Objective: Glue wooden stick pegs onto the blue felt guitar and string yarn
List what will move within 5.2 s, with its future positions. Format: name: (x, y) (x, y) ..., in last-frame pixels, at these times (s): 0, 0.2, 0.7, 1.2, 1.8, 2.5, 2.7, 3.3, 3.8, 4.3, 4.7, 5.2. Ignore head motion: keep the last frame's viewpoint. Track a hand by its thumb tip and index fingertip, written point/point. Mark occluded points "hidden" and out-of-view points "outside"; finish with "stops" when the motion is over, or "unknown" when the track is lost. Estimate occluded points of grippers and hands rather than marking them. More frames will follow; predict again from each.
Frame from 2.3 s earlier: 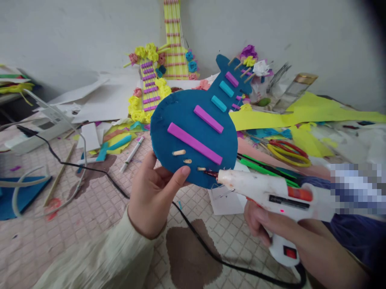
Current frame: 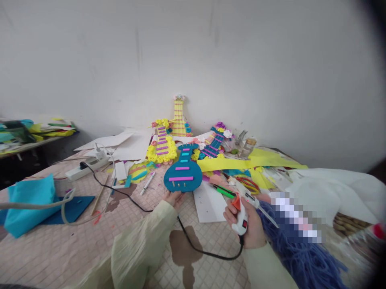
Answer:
blue felt guitar: (183, 170) (183, 171) (181, 171) (180, 162) (192, 169) (195, 159) (194, 161) (190, 162) (191, 174) (193, 172) (192, 192) (208, 154)
white hot glue gun: (241, 201) (240, 202) (238, 201) (237, 200) (220, 185) (255, 162) (256, 165) (258, 172) (255, 191) (262, 196) (283, 210) (250, 193)
left hand: (182, 190)/(174, 182) (177, 185)/(179, 183) (176, 185)/(177, 184) (182, 186)/(172, 178) (187, 188)/(183, 181) (181, 159)/(171, 148) (178, 157)/(168, 150) (173, 155)/(165, 144) (186, 152)/(189, 136) (193, 157)/(192, 143) (186, 227)/(180, 219) (171, 181)/(167, 165)
right hand: (241, 198)/(238, 206) (240, 199)/(237, 208) (236, 198)/(234, 209) (238, 198)/(232, 202) (216, 189)/(210, 183) (255, 158)/(244, 156) (254, 159)/(241, 162) (255, 164)/(244, 168) (259, 180)/(247, 182) (266, 185)/(250, 184) (294, 216)/(273, 190) (242, 200)/(237, 187)

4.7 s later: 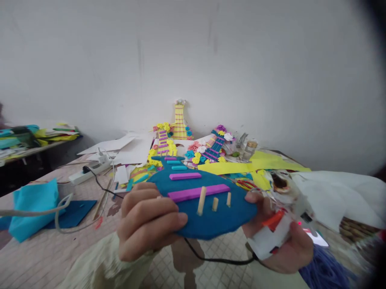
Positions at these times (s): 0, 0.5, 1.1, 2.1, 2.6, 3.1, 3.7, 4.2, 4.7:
blue felt guitar: (193, 197) (208, 158) (190, 179) (192, 182) stops
white hot glue gun: (283, 215) (250, 197) (229, 196) (170, 179) (157, 180) (162, 180) stops
left hand: (186, 232)/(181, 224) (172, 185)/(168, 169) (173, 187)/(174, 186) (133, 231)/(122, 253) (126, 232)/(125, 239) (154, 203)/(157, 197) (173, 243)/(179, 205) outside outside/(259, 287)
right hand: (294, 220)/(273, 194) (243, 205)/(237, 191) (225, 198)/(221, 192) (163, 180)/(162, 186) (151, 186)/(159, 188) (157, 186)/(160, 185) (213, 204)/(187, 187) (273, 252)/(265, 223) (232, 265)/(212, 244)

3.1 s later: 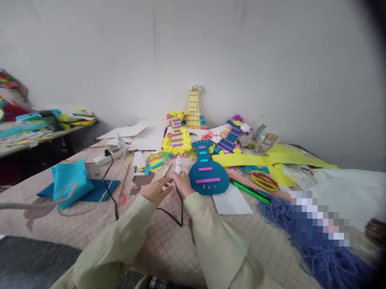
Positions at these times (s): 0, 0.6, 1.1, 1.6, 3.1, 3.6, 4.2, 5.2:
blue felt guitar: (207, 171) (207, 171) (207, 171) (207, 171) (207, 171) (206, 169) (209, 166) (211, 162)
white hot glue gun: (178, 166) (181, 168) (181, 168) (181, 168) (177, 183) (173, 181) stops
left hand: (173, 187)/(174, 182) (204, 223)/(207, 190) outside outside/(284, 269) (167, 192)/(170, 186) (163, 188)/(164, 184) (213, 195)/(212, 192) (217, 181)/(211, 176)
right hand: (173, 172)/(175, 171) (242, 192)/(213, 174) (304, 241)/(295, 214) (257, 248)/(235, 228) (241, 184)/(238, 183) (222, 176)/(223, 179) (230, 180)/(226, 179) (260, 180)/(262, 178)

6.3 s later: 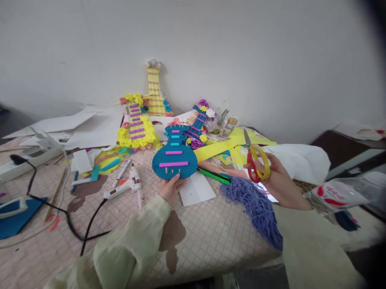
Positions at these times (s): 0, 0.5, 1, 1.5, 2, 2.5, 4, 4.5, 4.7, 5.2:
blue felt guitar: (174, 156) (169, 153) (166, 151) (165, 150) (163, 150) (167, 152) (163, 179) stops
red and yellow scissors: (255, 159) (230, 193) (196, 214) (199, 218) stops
long yellow felt strip: (229, 144) (229, 144) (229, 144) (222, 145) (224, 135) (325, 82) (233, 213) (275, 245) (276, 261) (221, 203)
left hand: (181, 175)/(176, 170) (174, 170)/(171, 167) (172, 169)/(168, 168) (171, 169)/(169, 169) (171, 168)/(168, 169) (174, 170)/(170, 170) (217, 219)/(210, 189) (200, 195)/(199, 183) (206, 213)/(197, 182) (212, 244)/(202, 190)
right hand: (256, 162)/(258, 154) (230, 200)/(225, 187) (201, 213)/(191, 207) (211, 155)/(208, 150) (216, 138)/(217, 136) (300, 99)/(296, 100) (240, 197)/(236, 199) (262, 234)/(255, 229) (281, 258)/(262, 239) (232, 193)/(225, 187)

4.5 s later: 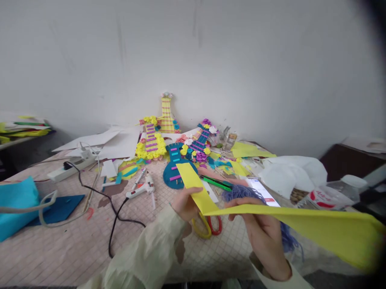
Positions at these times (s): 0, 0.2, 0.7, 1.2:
long yellow felt strip: (247, 210) (246, 217) (215, 188) (210, 188)
left hand: (202, 189)/(202, 182) (206, 201)/(200, 181) (210, 222)/(204, 187) (212, 227)/(205, 196)
right hand: (243, 210)/(238, 205) (253, 220)/(243, 212) (224, 185)/(220, 182) (216, 190)/(214, 189)

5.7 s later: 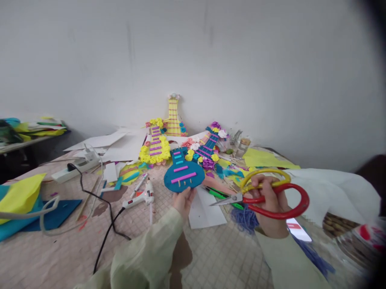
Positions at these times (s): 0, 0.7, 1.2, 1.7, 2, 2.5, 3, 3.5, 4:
blue felt guitar: (183, 172) (182, 173) (187, 180) (188, 181) (188, 181) (190, 182) (186, 189) stops
red and yellow scissors: hidden (236, 168) (222, 174) (217, 175) (216, 176) (220, 179) (229, 184) (223, 186) (219, 187)
left hand: (190, 189)/(184, 183) (189, 199)/(179, 191) (192, 208)/(186, 198) (192, 208)/(186, 198) (191, 208)/(186, 198) (190, 213)/(192, 210) (195, 245)/(197, 234) outside (207, 248)/(206, 228)

